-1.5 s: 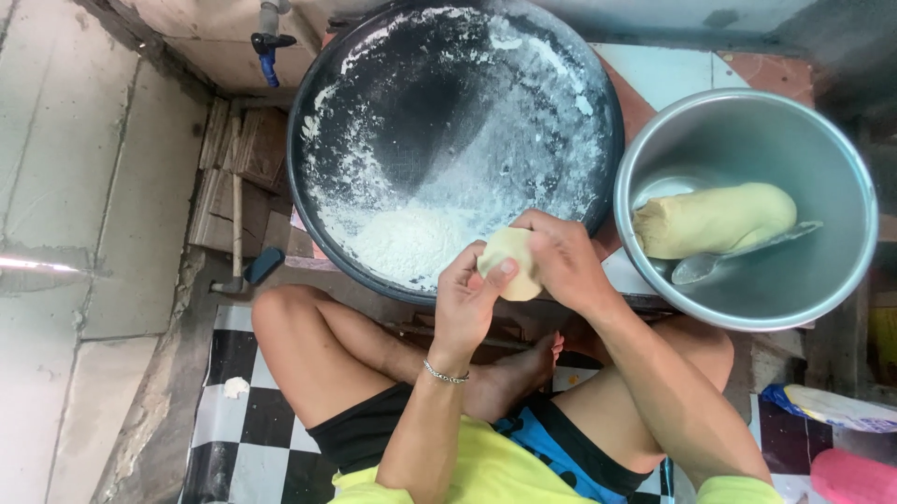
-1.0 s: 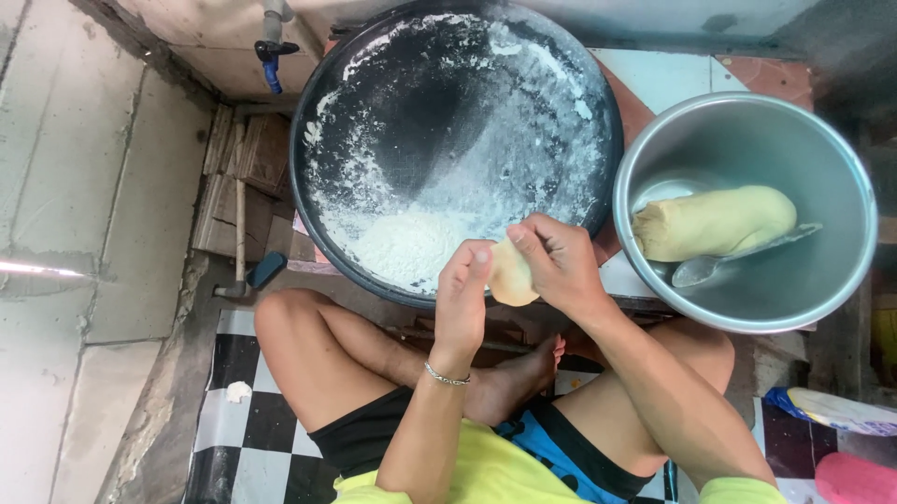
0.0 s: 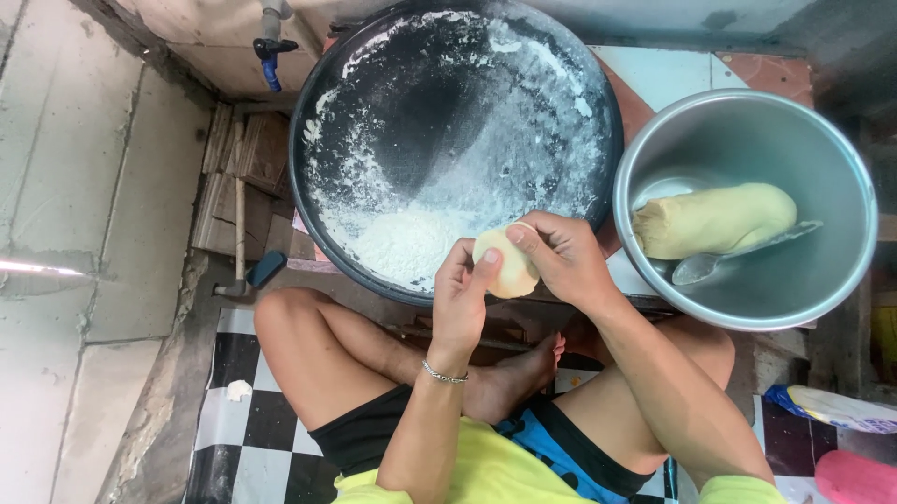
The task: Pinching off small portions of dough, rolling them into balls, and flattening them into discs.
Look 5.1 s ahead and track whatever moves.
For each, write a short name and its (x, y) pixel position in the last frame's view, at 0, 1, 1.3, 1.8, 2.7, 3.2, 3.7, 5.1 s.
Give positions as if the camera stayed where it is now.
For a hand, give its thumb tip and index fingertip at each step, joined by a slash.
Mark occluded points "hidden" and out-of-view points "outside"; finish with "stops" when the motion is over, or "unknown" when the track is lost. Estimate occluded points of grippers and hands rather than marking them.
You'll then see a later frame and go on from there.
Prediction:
small piece of pale yellow dough: (506, 260) (494, 251) (496, 261) (508, 256) (513, 255) (498, 256) (500, 250) (456, 267)
left hand: (491, 251)/(499, 262) (492, 258)/(489, 254) (470, 252)/(488, 262) (478, 247)/(497, 254) (498, 254)/(502, 260) (490, 253)/(484, 250) (500, 263)/(487, 239) (388, 234)/(473, 203)
right hand: (518, 227)/(512, 251) (508, 238)/(503, 233) (508, 244)/(502, 242) (504, 254)/(510, 248) (513, 235)/(516, 238) (512, 235)/(504, 247) (507, 244)/(505, 245) (486, 288)/(472, 273)

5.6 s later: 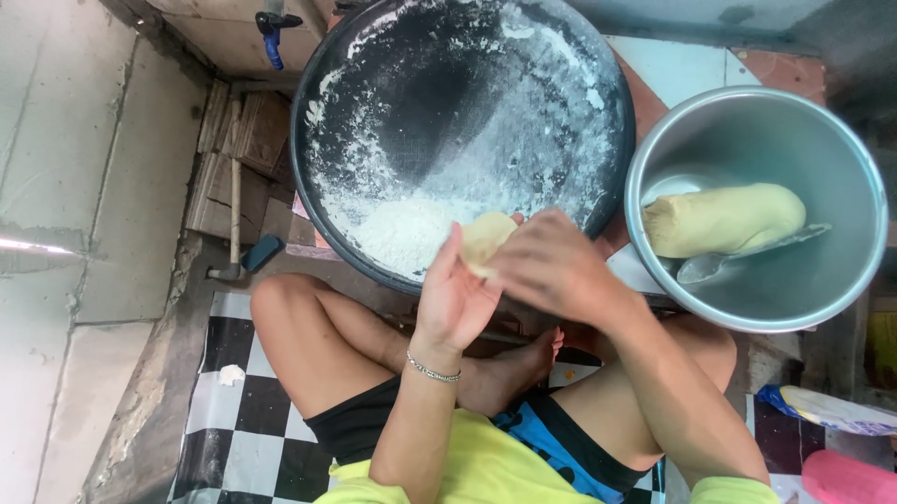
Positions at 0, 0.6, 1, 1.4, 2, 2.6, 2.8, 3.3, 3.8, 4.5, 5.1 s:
small piece of pale yellow dough: (485, 242) (485, 238) (472, 238) (493, 226) (507, 245) (496, 221) (499, 234) (491, 242) (492, 233) (483, 232) (477, 238)
left hand: (452, 227)/(501, 215) (494, 254)/(496, 208) (430, 228)/(468, 202) (462, 233)/(479, 210) (495, 251)/(499, 220) (451, 239)/(474, 210) (481, 247)/(489, 204) (475, 247)/(474, 224) (474, 243)/(480, 210) (472, 234)/(476, 208) (460, 236)/(461, 217)
right hand: (490, 271)/(496, 270) (492, 241)/(517, 210) (488, 271)/(482, 254) (496, 250)/(491, 233) (500, 249)/(507, 222) (503, 242)/(502, 230) (499, 256)/(507, 243) (479, 282)/(511, 215) (497, 254)/(512, 237) (498, 245)/(496, 239) (495, 267)/(493, 242)

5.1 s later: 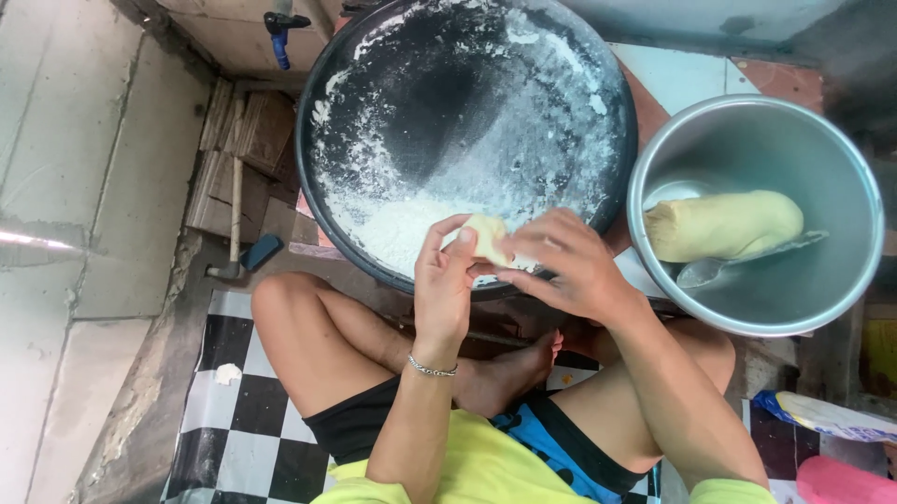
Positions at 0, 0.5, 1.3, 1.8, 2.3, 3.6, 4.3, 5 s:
left hand: (469, 235)/(470, 217) (502, 253)/(504, 219) (494, 254)/(490, 218) (508, 255)/(503, 215) (488, 247)/(491, 213) (475, 242)/(493, 229) (405, 253)/(480, 191) (428, 225)/(515, 186)
right hand: (504, 267)/(503, 243) (509, 259)/(533, 243) (504, 257)/(516, 233) (511, 257)/(520, 247) (510, 254)/(508, 246) (513, 249)/(503, 234) (499, 288)/(475, 252) (484, 332)/(443, 288)

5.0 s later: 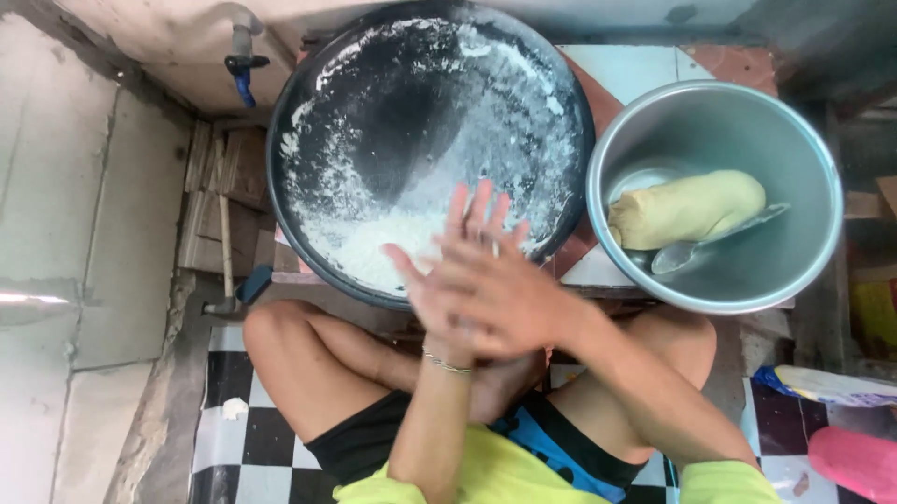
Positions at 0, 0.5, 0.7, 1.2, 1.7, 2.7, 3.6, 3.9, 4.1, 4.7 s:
left hand: (399, 244)/(474, 198) (393, 248)/(477, 190) (387, 253)/(472, 199) (413, 258)/(495, 220) (397, 259)/(484, 217) (387, 260)/(468, 207) (391, 264)/(479, 216) (376, 267)/(453, 198) (396, 269)/(481, 213) (391, 274)/(472, 217)
right hand: (458, 339)/(414, 302) (500, 291)/(468, 234) (451, 311)/(423, 276) (398, 280)/(446, 234) (468, 326)/(438, 286) (469, 360)/(434, 319) (463, 333)/(446, 305) (470, 330)/(457, 312) (464, 332)/(455, 312) (438, 379)/(412, 353)

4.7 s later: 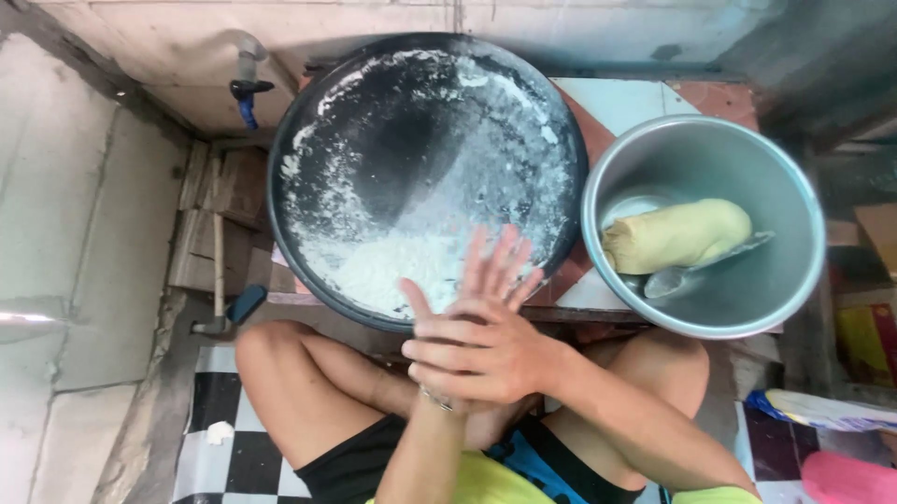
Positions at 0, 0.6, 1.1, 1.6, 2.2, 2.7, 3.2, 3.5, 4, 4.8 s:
left hand: (392, 282)/(475, 225) (397, 275)/(489, 223) (408, 271)/(490, 229) (398, 277)/(485, 229) (412, 264)/(502, 228) (416, 283)/(506, 242) (397, 277)/(483, 226) (401, 274)/(485, 221) (425, 283)/(505, 241) (411, 280)/(493, 238)
right hand: (441, 388)/(414, 361) (435, 366)/(419, 342) (460, 330)/(437, 304) (451, 348)/(435, 321) (477, 318)/(469, 281) (492, 353)/(477, 326) (485, 357)/(460, 334) (494, 374)/(447, 335) (428, 306)/(478, 267) (478, 359)/(440, 315)

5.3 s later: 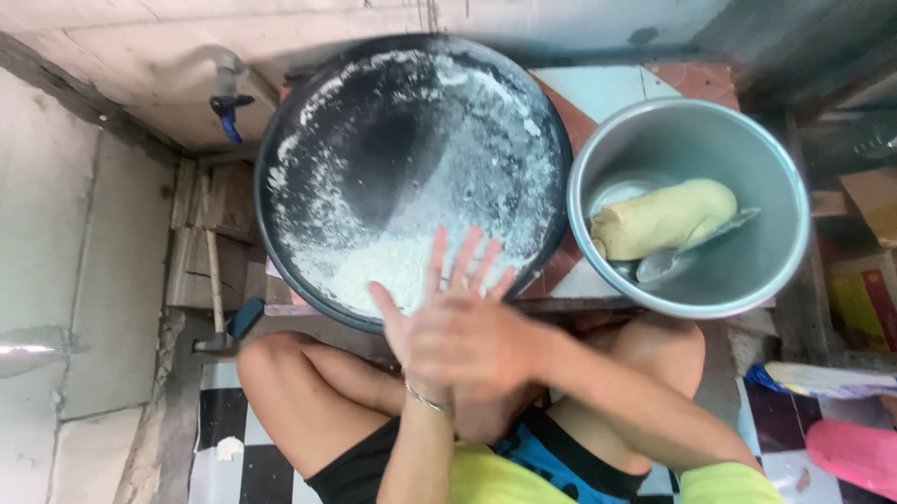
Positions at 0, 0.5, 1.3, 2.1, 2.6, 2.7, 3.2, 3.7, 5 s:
left hand: (370, 287)/(445, 231) (377, 298)/(461, 239) (364, 287)/(447, 228) (373, 291)/(457, 232) (380, 283)/(463, 233) (363, 285)/(451, 225) (394, 286)/(467, 234) (365, 292)/(449, 228) (369, 295)/(449, 229)
right hand: (458, 382)/(418, 359) (440, 365)/(413, 342) (461, 359)/(421, 328) (421, 378)/(402, 373) (453, 380)/(414, 345) (445, 364)/(417, 338) (439, 377)/(411, 336) (456, 370)/(425, 335) (457, 350)/(428, 320)

